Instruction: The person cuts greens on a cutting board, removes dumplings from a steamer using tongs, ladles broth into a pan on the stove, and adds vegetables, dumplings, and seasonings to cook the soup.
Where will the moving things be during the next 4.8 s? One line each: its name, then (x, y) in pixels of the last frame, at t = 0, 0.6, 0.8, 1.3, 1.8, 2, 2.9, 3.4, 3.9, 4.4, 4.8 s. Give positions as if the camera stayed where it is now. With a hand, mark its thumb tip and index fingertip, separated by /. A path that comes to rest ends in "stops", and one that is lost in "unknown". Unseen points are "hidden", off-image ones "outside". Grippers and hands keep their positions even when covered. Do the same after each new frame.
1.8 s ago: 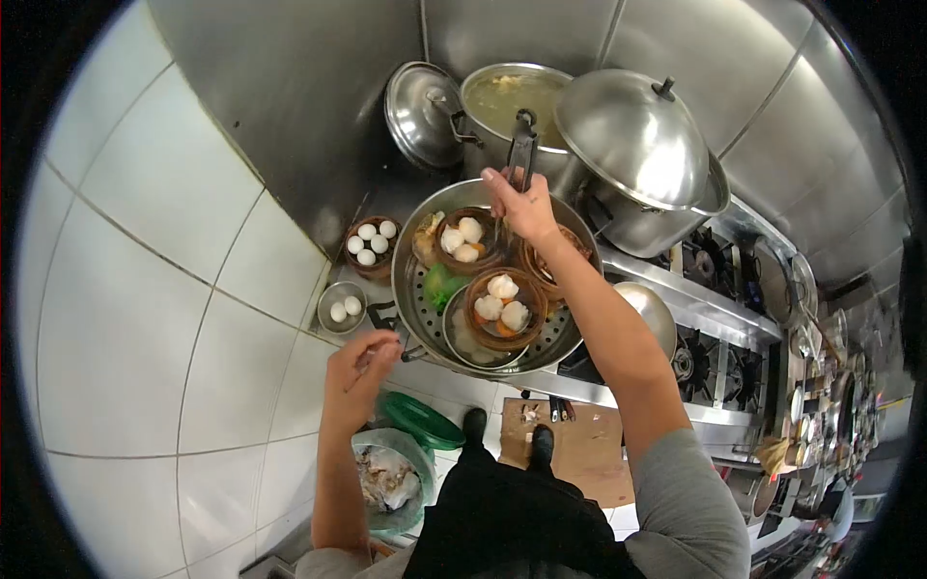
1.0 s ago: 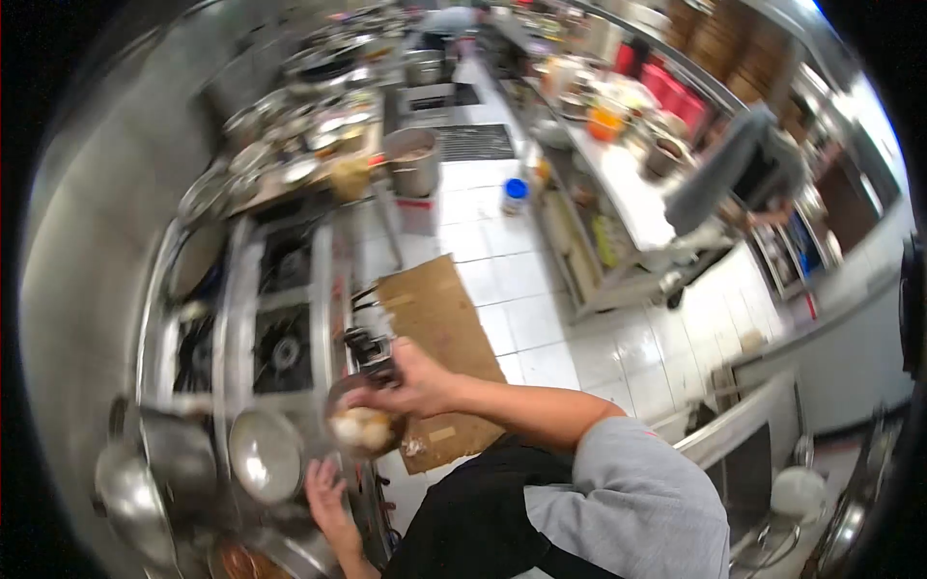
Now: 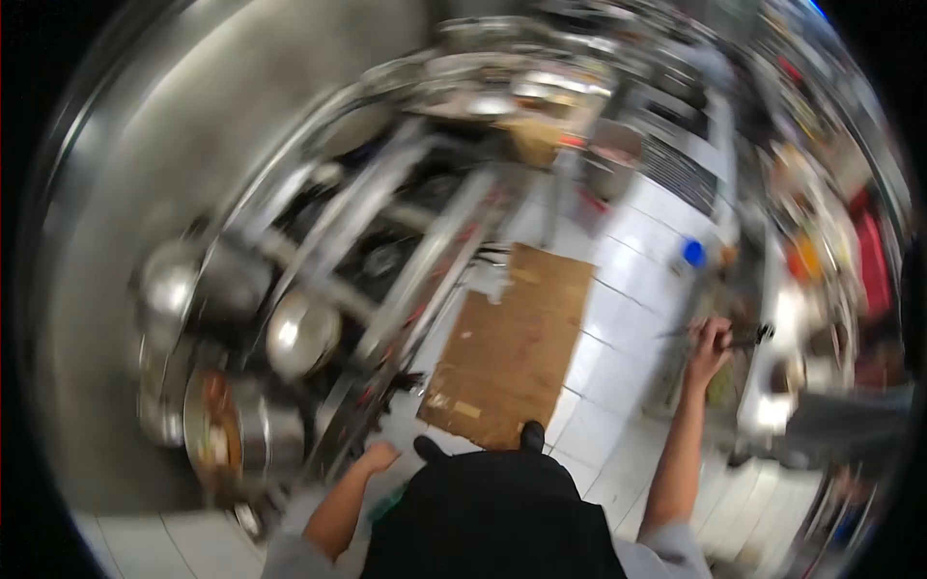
metal tongs with black handles: (724, 336) (176, 366) (182, 369) (177, 365) (142, 351) (166, 351) (835, 391) (815, 413) (827, 405) (617, 329) (171, 392)
bamboo basket of chicken feet: (216, 394) (216, 394) (216, 394) (212, 393) (177, 385) (206, 367) (789, 368) (763, 390) (791, 389) hidden hidden
left hand: (402, 458)/(394, 452) (336, 491)/(337, 488) (296, 493)/(297, 488) (259, 492)/(260, 483) (222, 476)/(222, 469) (242, 459)/(243, 451) (485, 433)/(484, 425) (497, 420)/(495, 412) (467, 422)/(464, 415) (405, 455)/(400, 458) (375, 508)/(377, 514)
right hand: (711, 322)/(705, 330) (168, 370)/(175, 373) (173, 370)/(179, 374) (171, 372)/(183, 380) (135, 355)/(146, 364) (164, 348)/(172, 355) (832, 367)/(820, 380) (816, 391)/(806, 401) (831, 384)/(819, 394) (613, 318)/(609, 323) (169, 407)/(176, 411)

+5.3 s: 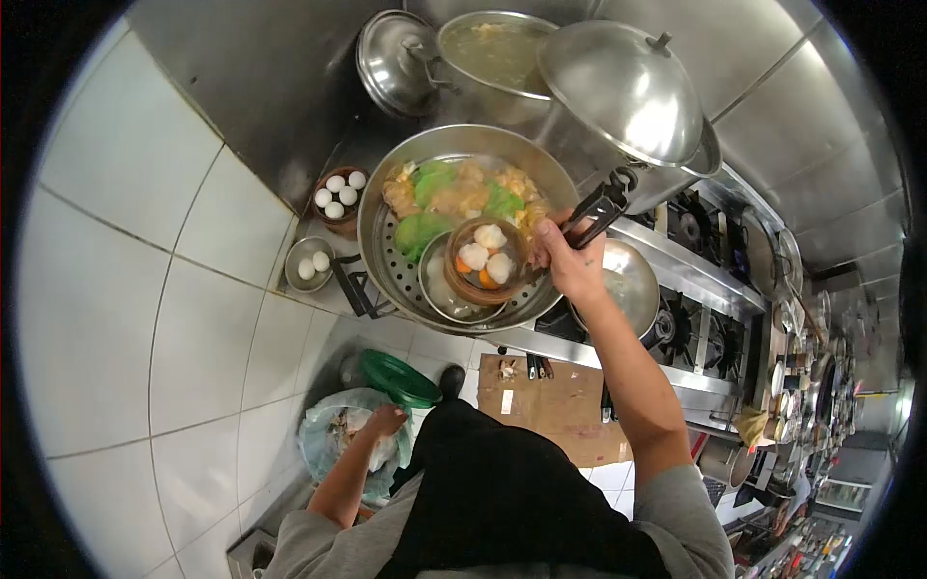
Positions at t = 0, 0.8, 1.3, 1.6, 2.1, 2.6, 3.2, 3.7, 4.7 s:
metal tongs with black handles: (584, 221) (627, 188) (649, 463) (665, 477) (606, 322) (567, 306) (583, 370) (623, 502) hidden
bamboo basket of white dumplings on carrot slices: (485, 259) (524, 197) (536, 202) (536, 202) hidden hidden hidden hidden hidden
large domed steel lid with black knob: (621, 93) (621, 93) (627, 98) (602, 102) (505, 198) (484, 219) (466, 201) (469, 203) hidden
left hand: (409, 418)/(403, 419) (443, 356)/(459, 335) (684, 52)/(672, 31) (658, 49)/(651, 35) (567, 110)/(557, 92) (518, 148)/(511, 137) (505, 139)/(495, 123) (500, 132)/(487, 116) (713, 471)/(704, 472)
right hand: (541, 220)/(544, 234) (595, 175)/(592, 184) (626, 450)/(630, 449) (643, 457)/(641, 457) (574, 331)/(628, 297) (541, 321)/(585, 292) (567, 400)/(586, 365) (614, 502)/(616, 497) (681, 482)/(698, 481)

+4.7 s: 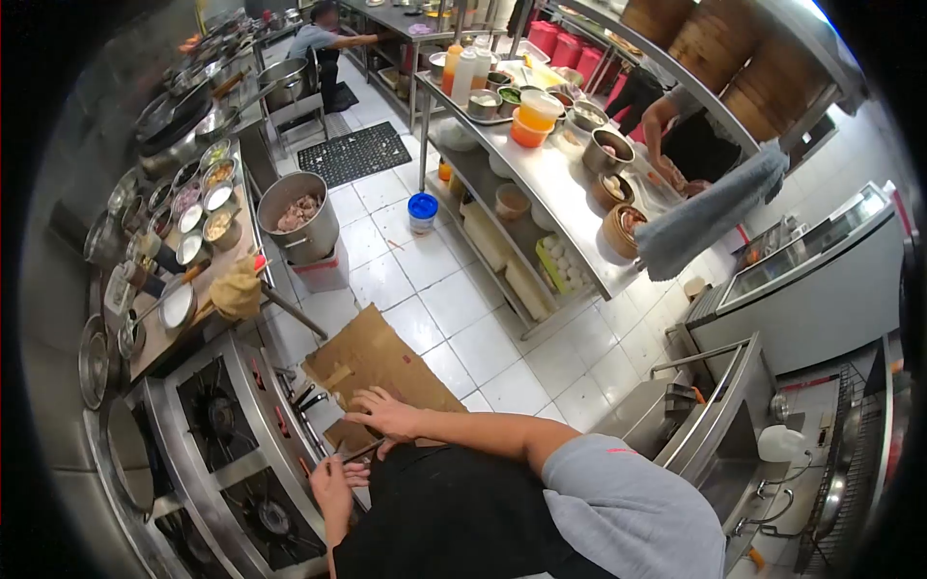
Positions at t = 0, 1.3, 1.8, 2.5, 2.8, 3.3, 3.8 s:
steel ladle with wooden handle: hidden (147, 310) (170, 320) hidden hidden hidden hidden
left hand: (334, 454)/(347, 461) (266, 410)/(271, 414) outside outside outside outside outside
right hand: (379, 448)/(356, 417) (188, 282)/(174, 280) (211, 299)/(205, 293) unknown

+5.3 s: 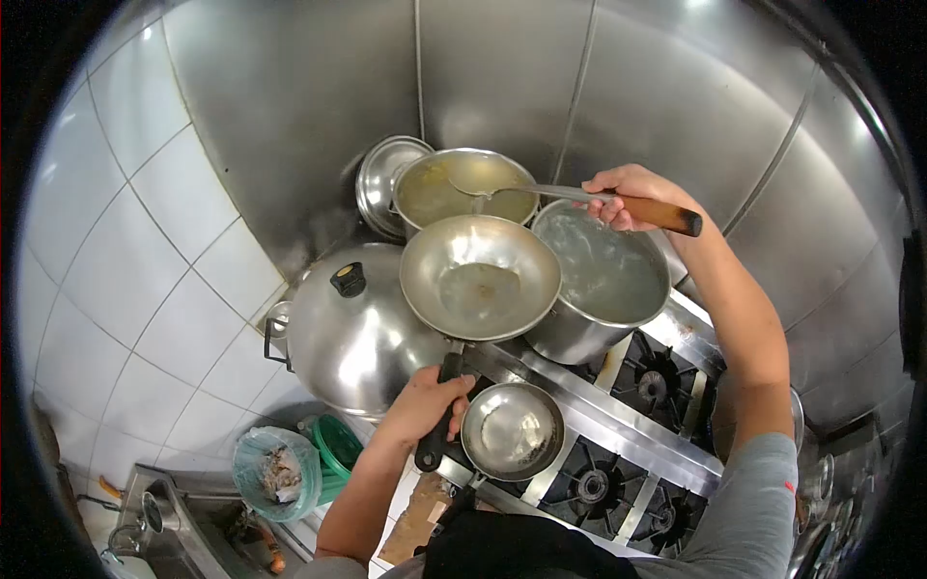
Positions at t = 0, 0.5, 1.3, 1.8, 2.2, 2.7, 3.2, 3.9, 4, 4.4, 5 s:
steel ladle with wooden handle: (558, 193) (593, 268) (522, 217) (541, 195) (587, 240) (540, 196) (514, 221) (590, 231) (604, 251) (633, 297) (543, 213)
frying pan with thick black handle: (479, 276) (491, 281) (480, 294) (477, 282) (482, 271) (486, 281) (481, 294) (487, 277) (491, 275) (499, 295) (490, 305)
left hand: (472, 379)/(463, 394) (483, 380)/(472, 393) (472, 400)/(461, 420) (469, 386)/(459, 401) (477, 375)/(465, 386) (473, 393)/(461, 411) (465, 405)/(452, 420) (467, 386)/(455, 396) (470, 386)/(457, 397) (475, 406)/(462, 417) (460, 426)/(451, 432)
right hand: (587, 185)/(590, 203) (639, 292)/(631, 296) (522, 219)/(530, 227) (570, 191)/(576, 205) (626, 255)/(623, 265) (559, 222)/(565, 215) (522, 211)/(527, 221) (622, 232)/(624, 248) (640, 253)/(640, 270) (675, 310)/(669, 323) (561, 220)/(561, 230)

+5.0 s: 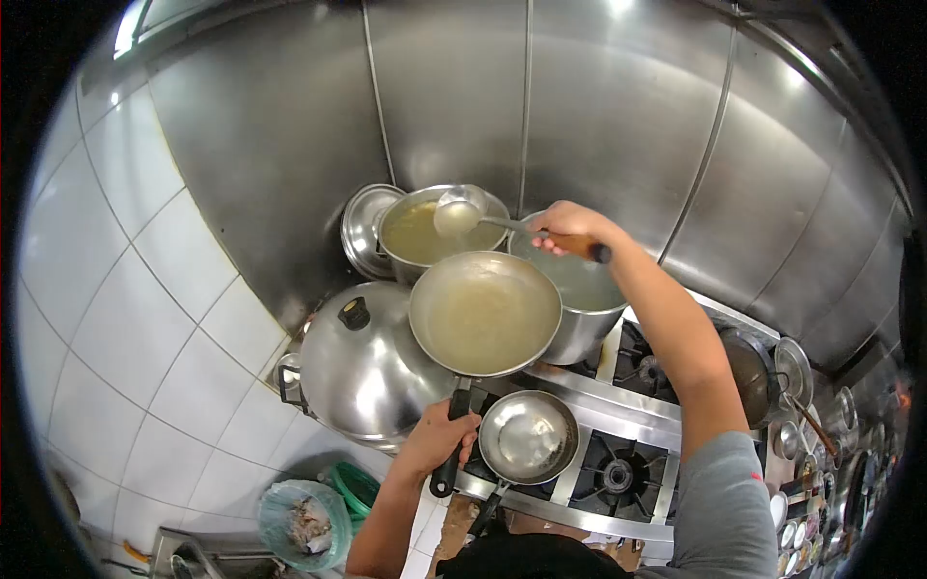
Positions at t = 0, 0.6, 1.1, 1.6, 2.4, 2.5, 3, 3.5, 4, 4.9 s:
steel ladle with wooden handle: (514, 226) (672, 298) (748, 555) (784, 533) (778, 496) stops
frying pan with thick black handle: (484, 313) (537, 378) (623, 465) (632, 473) (626, 472) (625, 470) (631, 467) (631, 467) (631, 467) (641, 479)
yellow cloth: hidden hidden (741, 571) (741, 571) (741, 571) (741, 571) (744, 565) (764, 551) stops
red long-nosed lighter: hidden hidden hidden hidden outside outside outside (746, 573) outside (625, 523)
left hand: (478, 417)/(471, 425) (521, 496)/(515, 496) (599, 552)/(596, 549) (615, 545)/(612, 544) (608, 542)/(606, 541) (607, 540)/(604, 541) (538, 547)/(538, 550) (564, 538)/(569, 540) (573, 518)/(576, 518) (594, 545)/(586, 562)
right hand: (530, 226)/(532, 236) (699, 343)/(687, 345) outside (769, 567)/(781, 556) (773, 554)/(775, 552) outside (765, 565)/(764, 564) outside/(750, 571) outside (637, 527)/(629, 529)

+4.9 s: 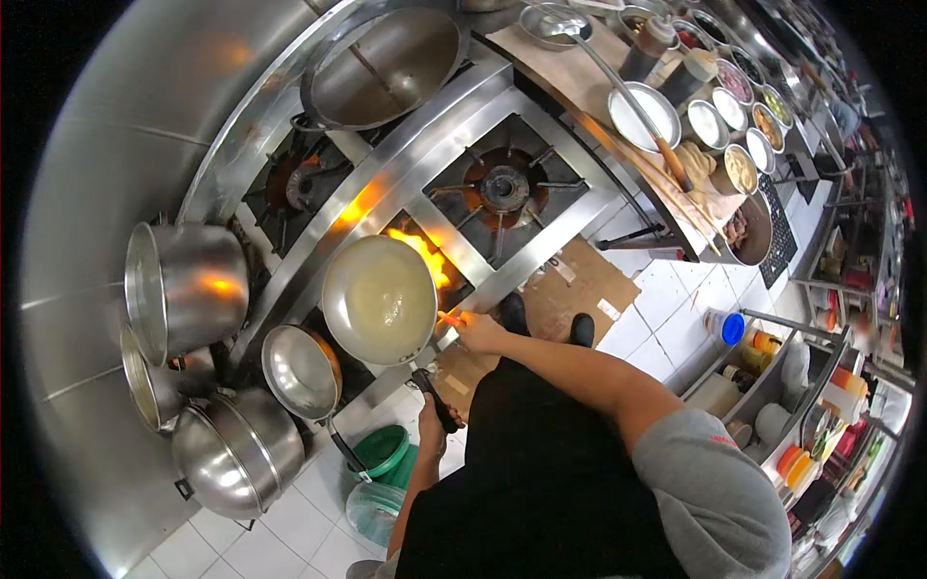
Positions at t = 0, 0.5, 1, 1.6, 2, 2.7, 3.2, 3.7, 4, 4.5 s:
steel ladle with wooden handle: (623, 90) (623, 90) (623, 90) (614, 93) (622, 104) (705, 245) (728, 251) (723, 253) stops
red long-nosed lighter: (450, 318) (684, 271) (688, 226) stops
left hand: (424, 393)/(447, 403) (402, 404)/(412, 409) (660, 150)/(642, 148) (624, 88)/(602, 82) (635, 96)/(614, 96) (711, 266)/(715, 270) (734, 270)/(726, 274) (728, 268)/(721, 274) stops
right hand: (452, 323)/(458, 322) (686, 290)/(694, 269) (737, 234)/(744, 231) (774, 206)/(773, 198) (782, 214)/(781, 206) (783, 217)/(770, 210) (794, 216)/(780, 209) (788, 221)/(774, 213) (786, 218)/(773, 211) (796, 212)/(783, 206)

